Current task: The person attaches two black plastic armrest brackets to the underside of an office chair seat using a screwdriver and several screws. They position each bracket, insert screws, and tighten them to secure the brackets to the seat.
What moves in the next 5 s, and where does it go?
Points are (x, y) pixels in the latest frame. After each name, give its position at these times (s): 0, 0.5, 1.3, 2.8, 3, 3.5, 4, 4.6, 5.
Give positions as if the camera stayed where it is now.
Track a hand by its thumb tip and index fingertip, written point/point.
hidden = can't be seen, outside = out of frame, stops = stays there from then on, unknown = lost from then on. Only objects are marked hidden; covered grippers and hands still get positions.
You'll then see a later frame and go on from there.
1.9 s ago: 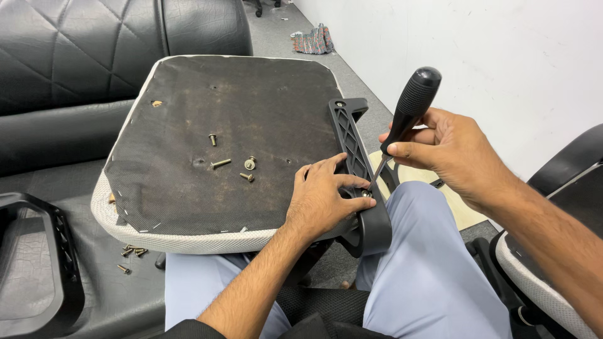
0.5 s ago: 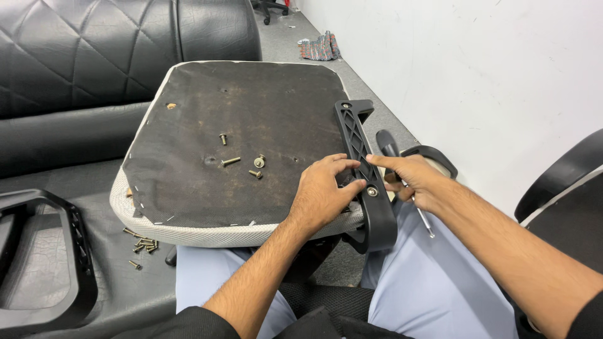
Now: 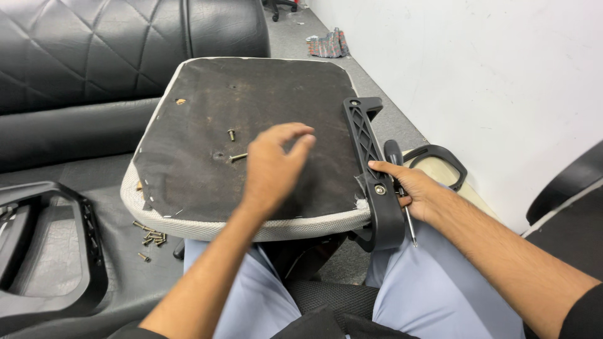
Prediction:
office chair seat with black underside: (256, 146) (257, 148) (272, 141) (268, 146) stops
black-handled screwdriver: (401, 190) (397, 183) (418, 163) (338, 144) (281, 177) (244, 181) (238, 184) (246, 188) (262, 196)
black plastic armrest bracket: (371, 168) (368, 169) (389, 153) (387, 140) stops
black plastic armrest bracket: (71, 245) (71, 245) (71, 245) (71, 245) (71, 245) (54, 214) (60, 216) outside hidden
left hand: (308, 139)/(307, 131) (178, 165)/(141, 154) (201, 160)/(181, 172) (135, 198)/(131, 206) (133, 204)/(129, 209) (123, 218)/(107, 221) (116, 246)/(100, 256) (64, 176)/(64, 189) (107, 187)/(109, 207)
right hand: (372, 167)/(372, 178) (368, 165)/(372, 173) (387, 150)/(389, 157) (311, 126)/(315, 130) (246, 163)/(256, 161) (207, 177)/(222, 171) (203, 179)/(216, 174) (217, 178)/(225, 176) (238, 181)/(243, 186)

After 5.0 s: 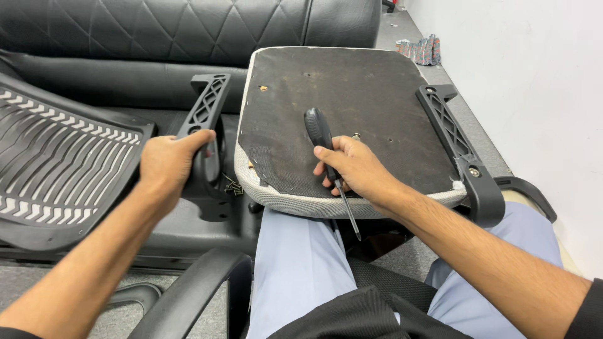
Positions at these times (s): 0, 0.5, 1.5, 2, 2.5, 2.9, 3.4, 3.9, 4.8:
black-handled screwdriver: (331, 169) (340, 184) (335, 182) (332, 182) (339, 154) (345, 165) stops
black plastic armrest bracket: (201, 132) (245, 145) (253, 145) (253, 147) (255, 143) (256, 146) (255, 144) (244, 147) (235, 149)
long brass screw: (326, 139) (326, 139) (326, 139) (326, 139) (326, 139) (326, 139) (326, 139) (323, 143) (248, 166)
left hand: (210, 135)/(207, 152) (242, 151)/(237, 170) (264, 185)/(227, 168) (267, 189)/(229, 166) (254, 177)/(242, 164) (253, 179)/(252, 180) (250, 179)/(251, 181) (256, 183)/(248, 163) (274, 199)/(229, 156)
right hand: (319, 149)/(318, 156) (324, 155)/(321, 164) (323, 157)/(320, 169) (322, 158)/(319, 169) (322, 159)/(327, 144) (325, 176)/(326, 157) (367, 151)/(369, 145) (322, 148)/(321, 141) (254, 158)/(248, 152)

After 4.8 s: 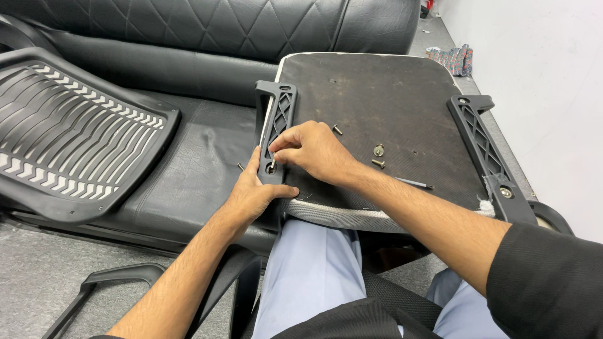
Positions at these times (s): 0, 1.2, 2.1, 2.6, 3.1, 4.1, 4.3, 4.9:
right hand: (278, 156)/(273, 149) (273, 167)/(271, 159) (270, 170)/(272, 159) (269, 167)/(271, 160) (271, 168)/(281, 165) (271, 169)/(280, 166) (270, 166)/(269, 162) (269, 167)/(272, 163)

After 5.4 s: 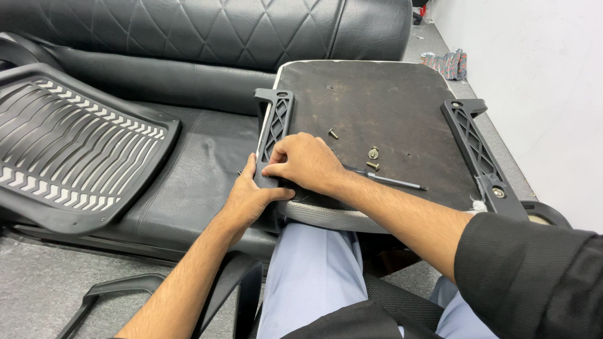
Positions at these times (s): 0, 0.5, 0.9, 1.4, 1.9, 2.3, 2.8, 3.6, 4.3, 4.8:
black-handled screwdriver: (364, 174) (364, 174) (364, 174) (358, 175) (351, 149) (337, 109) (337, 120) (346, 158) (342, 155) (341, 154)
left hand: (291, 199)/(248, 159) (293, 199)/(248, 158) (293, 200)/(249, 159) (290, 197)/(249, 158) (288, 194)/(265, 170) (286, 190)/(245, 161) (286, 178)/(247, 158) (293, 115)/(267, 99) (285, 120)/(261, 90) (291, 112)/(264, 86)
right hand: (268, 172)/(277, 169) (266, 170)/(265, 166) (266, 172)/(276, 171) (331, 176)/(331, 159) (331, 147)/(335, 139) (337, 87)/(332, 85) (337, 98)/(334, 101) (331, 148)/(326, 146) (330, 162)/(326, 155) (329, 161)/(325, 154)

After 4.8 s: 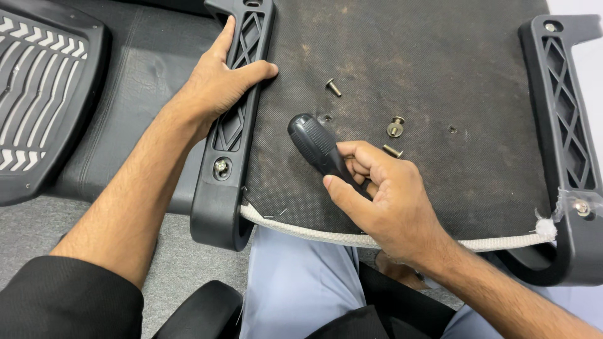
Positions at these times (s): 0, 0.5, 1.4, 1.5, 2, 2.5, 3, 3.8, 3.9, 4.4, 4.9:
black-handled screwdriver: (351, 185) (352, 190) (346, 181) (344, 177) stops
left hand: (269, 76)/(225, 23) (267, 76)/(227, 28) (273, 87)/(235, 35) (272, 87)/(232, 33) (275, 86)/(232, 33) (276, 75)/(231, 31) (274, 73)/(230, 28) (284, 77)/(236, 19) (277, 82)/(232, 27) (281, 75)/(237, 28) (288, 83)/(240, 30)
right hand: (329, 184)/(325, 163) (328, 185)/(325, 163) (313, 164)/(317, 135) (314, 164)/(319, 134) (315, 166)/(319, 134) (315, 166)/(317, 134) (315, 166)/(317, 135) (312, 167)/(315, 135) (312, 168)/(315, 135) (312, 166)/(316, 133) (312, 167)/(316, 130)

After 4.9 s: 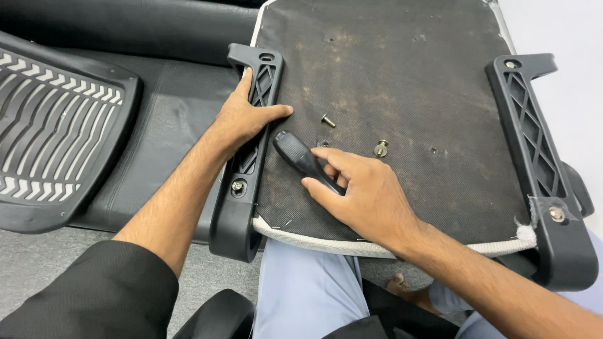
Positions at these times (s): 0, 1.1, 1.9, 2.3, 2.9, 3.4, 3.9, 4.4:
black-handled screwdriver: (337, 191) (354, 188) stops
black plastic armrest bracket: (247, 151) (246, 151) (252, 149) (261, 151) stops
brass screw: (328, 121) (317, 117) (307, 86) (280, 57) (276, 64) stops
left hand: (288, 114)/(245, 69) (285, 108)/(270, 101) (288, 100)/(256, 82) (293, 103)/(267, 88) (298, 108)/(262, 78) stops
right hand: (310, 187)/(313, 154) (317, 122)/(320, 120) (309, 82)/(310, 79) (281, 53)/(279, 45) (282, 66)/(279, 61) (290, 60)/(281, 62) (299, 65)/(278, 63) (282, 62)/(277, 63)

